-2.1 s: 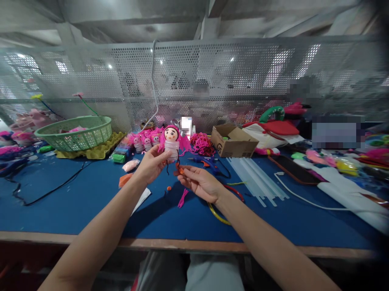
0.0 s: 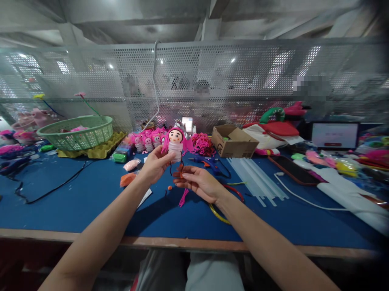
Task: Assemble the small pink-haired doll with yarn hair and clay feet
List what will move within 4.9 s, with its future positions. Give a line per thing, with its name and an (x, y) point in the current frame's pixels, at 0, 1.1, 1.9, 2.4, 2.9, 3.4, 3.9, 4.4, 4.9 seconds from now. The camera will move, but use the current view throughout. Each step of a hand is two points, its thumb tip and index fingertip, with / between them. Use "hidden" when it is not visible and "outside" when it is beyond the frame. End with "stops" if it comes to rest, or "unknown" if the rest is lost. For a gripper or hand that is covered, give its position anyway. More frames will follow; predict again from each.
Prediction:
pink-haired yarn doll: (176, 145) (183, 152) (184, 154) (195, 156) (194, 157) (198, 146) (195, 141) (194, 143) (192, 143)
left hand: (176, 154)/(173, 149) (184, 160)/(180, 153) (186, 162)/(182, 156) (185, 158)/(182, 156) (188, 164)/(183, 166) (202, 186)/(198, 180) (197, 177)/(197, 172) (197, 176)/(193, 171) (198, 175)/(194, 171)
right hand: (181, 174)/(179, 170) (187, 166)/(189, 165) (194, 159)/(193, 156) (198, 156)/(196, 154) (196, 157)/(197, 157) (201, 144)/(201, 145) (196, 140)/(197, 140) (196, 140)/(196, 142) (194, 142)/(194, 144)

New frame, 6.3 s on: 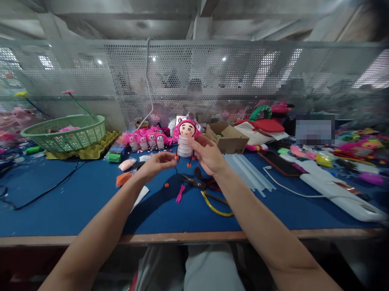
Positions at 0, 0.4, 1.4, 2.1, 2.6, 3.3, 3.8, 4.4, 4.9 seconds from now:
pink-haired yarn doll: (186, 141) (177, 148) (179, 147) (175, 152) (179, 146) (182, 145) (185, 143) (192, 139) (193, 139)
small orange clay ball: (167, 185) (167, 185) (167, 185) (167, 185) (167, 185) (169, 175) (170, 167) (184, 173) (183, 176)
left hand: (178, 166)/(178, 160) (179, 159)/(178, 152) (170, 151)/(162, 137) (167, 144)/(163, 144) (156, 141)/(158, 136) (167, 187)/(169, 182) (174, 173)/(172, 168) (183, 172)/(183, 168) (186, 170)/(184, 171)
right hand: (188, 141)/(189, 139) (180, 150)/(179, 149) (180, 155)/(178, 150) (176, 159)/(177, 154) (180, 153)/(179, 149) (182, 152)/(181, 148) (185, 149)/(184, 145) (191, 144)/(188, 140) (192, 143)/(190, 139)

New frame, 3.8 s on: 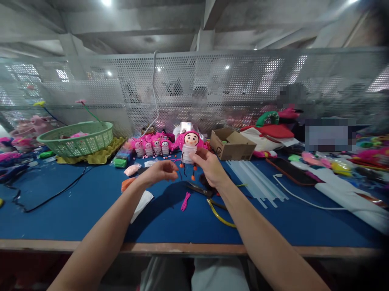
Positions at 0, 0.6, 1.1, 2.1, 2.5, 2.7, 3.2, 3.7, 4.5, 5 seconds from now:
pink-haired yarn doll: (190, 149) (197, 144) stops
small orange clay ball: (175, 173) (189, 179) (188, 182) (190, 184) (191, 176) (192, 176) (192, 176) (190, 177) (189, 182) (189, 174)
left hand: (178, 178)/(177, 174) (188, 179)/(188, 174) (191, 176)/(189, 177) (193, 178)/(191, 179) (190, 180)/(192, 175) (191, 181)/(193, 175) (192, 178)/(192, 176) (192, 177)/(189, 174) (191, 174)/(187, 174) (193, 179)/(189, 173)
right hand: (190, 154)/(188, 151) (196, 150)/(193, 145) (197, 148)/(195, 144) stops

